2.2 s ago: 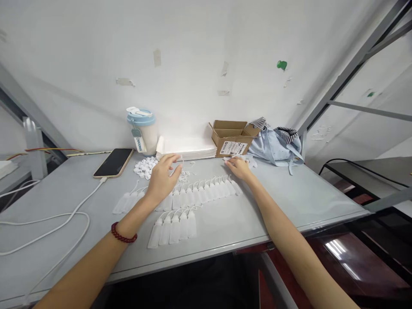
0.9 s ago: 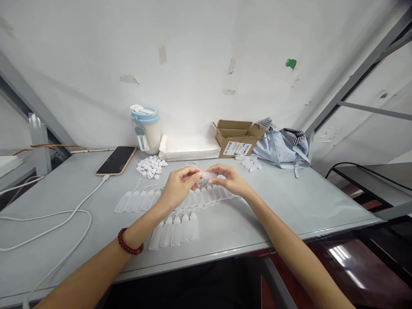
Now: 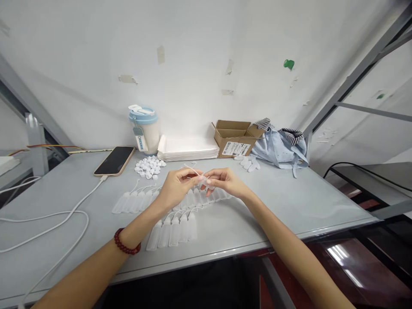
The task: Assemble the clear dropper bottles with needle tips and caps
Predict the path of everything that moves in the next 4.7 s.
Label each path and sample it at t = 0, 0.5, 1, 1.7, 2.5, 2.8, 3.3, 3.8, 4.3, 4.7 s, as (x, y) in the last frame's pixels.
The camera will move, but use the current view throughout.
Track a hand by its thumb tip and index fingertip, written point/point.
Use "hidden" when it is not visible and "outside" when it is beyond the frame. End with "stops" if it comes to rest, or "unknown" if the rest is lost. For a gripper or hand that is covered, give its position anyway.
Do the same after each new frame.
clear dropper bottle: (205, 181) (206, 178) (207, 180) (204, 235) (198, 226) stops
white needle tip cap: (198, 175) (199, 169) (203, 168) (205, 217) (197, 211) stops
left hand: (205, 176)/(204, 179) (200, 175)/(196, 160) (209, 188)/(208, 171) (199, 247)/(209, 227) (197, 236)/(201, 219) (201, 241)/(202, 217) (177, 169)/(182, 170) (180, 177)/(188, 178) (177, 178)/(185, 177) (175, 177)/(184, 177)
right hand: (206, 183)/(202, 182) (209, 181)/(201, 171) (208, 181)/(203, 174) (223, 157)/(221, 165) (220, 161)/(220, 167) (221, 161)/(221, 167) (239, 160)/(236, 160) (248, 163)/(243, 159) (258, 167)/(255, 163) (253, 164)/(255, 162)

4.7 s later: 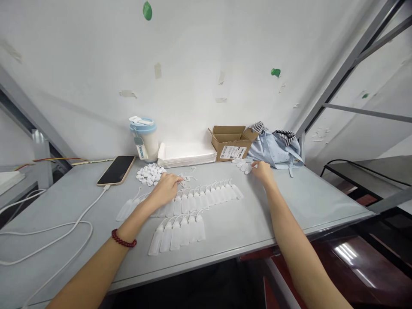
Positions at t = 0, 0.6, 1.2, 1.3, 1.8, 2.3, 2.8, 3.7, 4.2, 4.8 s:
clear dropper bottle: (254, 166) (250, 158) (239, 158) (238, 158) (204, 179) (203, 184) (203, 184) (203, 181) (204, 180) (208, 191)
white needle tip cap: (182, 179) (176, 173) (178, 174) (178, 174) (195, 177) (198, 180) (196, 179) (199, 176) (202, 177) (205, 178)
left hand: (176, 183)/(184, 183) (178, 173)/(183, 165) (178, 177)/(183, 171) (178, 176)/(182, 172) (195, 174)/(195, 173) (198, 177)/(198, 177) (197, 176)/(198, 178) (197, 179)/(197, 175) (205, 191)/(210, 178) (207, 196)/(209, 183)
right hand: (251, 166)/(252, 164) (251, 160)/(248, 155) (238, 160)/(237, 156) (238, 160)/(236, 157) (202, 182)/(197, 175) (199, 185)/(195, 181) (198, 186)/(194, 179) (199, 184)/(203, 181) (203, 180)/(208, 178) (222, 161)/(220, 170)

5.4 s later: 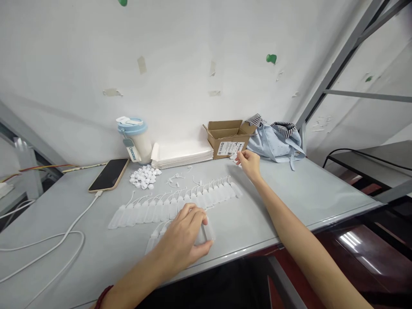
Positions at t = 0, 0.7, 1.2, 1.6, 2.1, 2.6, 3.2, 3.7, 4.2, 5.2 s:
white needle tip cap: (201, 194) (202, 215) stops
clear dropper bottle: hidden hidden hidden (254, 161) (248, 163) (201, 177) (198, 180) (200, 181) (197, 180) (200, 184)
white needle tip cap: hidden hidden hidden (178, 179) (170, 169) (186, 181) (189, 182) (193, 181) (191, 179) (194, 174)
left hand: (204, 237)/(206, 229) (201, 239)/(201, 234) (174, 183)/(182, 181) (172, 185)/(181, 183) (168, 169)/(170, 169) (187, 179)/(190, 178) (190, 179)/(188, 180) (190, 181)/(193, 179) (189, 180)/(194, 190) (197, 192)/(196, 177)
right hand: (237, 152)/(237, 159) (239, 153)/(237, 160) (248, 160)/(242, 156) (256, 163)/(251, 159) (248, 166)/(245, 164) (203, 179)/(200, 175) (199, 184)/(192, 178) (197, 188)/(193, 180) (198, 187)/(191, 174) (201, 183)/(194, 177)

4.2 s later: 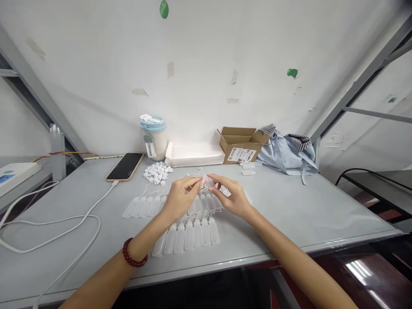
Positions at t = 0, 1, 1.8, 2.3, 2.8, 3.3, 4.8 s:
clear dropper bottle: (209, 182) (212, 185) (225, 233) (223, 230) stops
white needle tip cap: (204, 179) (208, 175) hidden hidden hidden (218, 218) (218, 218)
clear dropper bottle: hidden hidden hidden hidden hidden (252, 167) (243, 170)
left hand: (204, 180)/(207, 191) (210, 193)/(211, 178) (227, 245)/(227, 231) (224, 240)/(221, 227) (224, 242)/(220, 226) (182, 177)/(184, 180) (170, 188)/(181, 186)
right hand: (212, 188)/(206, 175) (216, 184)/(208, 178) (247, 163)/(248, 161) (246, 164)/(248, 162) (247, 165)/(247, 163) (248, 167)/(245, 164) (245, 174)/(240, 171)

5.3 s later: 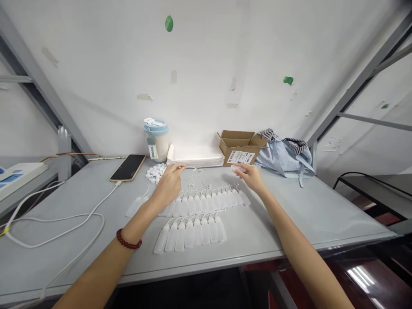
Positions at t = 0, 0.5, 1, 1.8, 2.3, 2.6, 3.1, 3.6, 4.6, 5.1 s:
clear dropper bottle: (237, 169) (224, 176) (222, 177) (222, 179) (224, 177) (219, 179) (219, 181) (220, 181) (216, 192) (218, 193)
white needle tip cap: (187, 168) (210, 170) (211, 171) (212, 172) (216, 173) (213, 175) (216, 176) stops
left hand: (177, 174)/(188, 169) (197, 185)/(212, 171) (196, 185)/(211, 168) (197, 188)/(212, 169) (203, 191)/(218, 177) (206, 192)/(216, 177) (204, 195)/(219, 182) (209, 200)/(223, 187) (217, 198)/(223, 174) (218, 201)/(224, 181)
right hand: (234, 169)/(233, 167) (220, 180)/(218, 182) (219, 182)/(216, 182) (219, 183)/(219, 187) (221, 182)/(221, 185) (221, 183)/(216, 169) (220, 185)/(215, 176) (221, 182)/(216, 176) (220, 191)/(209, 190) (226, 181)/(210, 188)

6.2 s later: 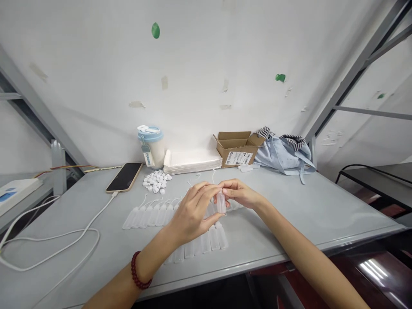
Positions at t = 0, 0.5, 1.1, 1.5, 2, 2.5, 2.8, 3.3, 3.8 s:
clear dropper bottle: (221, 203) (234, 229) (233, 239) (231, 238) (231, 238) (230, 233) (228, 230) hidden hidden
white needle tip cap: (218, 187) (233, 211) hidden hidden hidden hidden hidden hidden hidden
left hand: (222, 212)/(223, 190) (234, 238)/(238, 215) (234, 251)/(233, 235) (231, 246)/(227, 234) (231, 245)/(225, 234) (230, 246)/(227, 232) (235, 241)/(229, 222) (185, 178)/(184, 185) (211, 187)/(209, 192)
right hand: (223, 191)/(216, 196) (234, 189)/(225, 196) (231, 174)/(226, 184) (231, 173)/(227, 182) (232, 170)/(230, 176) (253, 170)/(248, 165) (253, 175)/(244, 166) (246, 174)/(244, 169) (247, 166)/(245, 159)

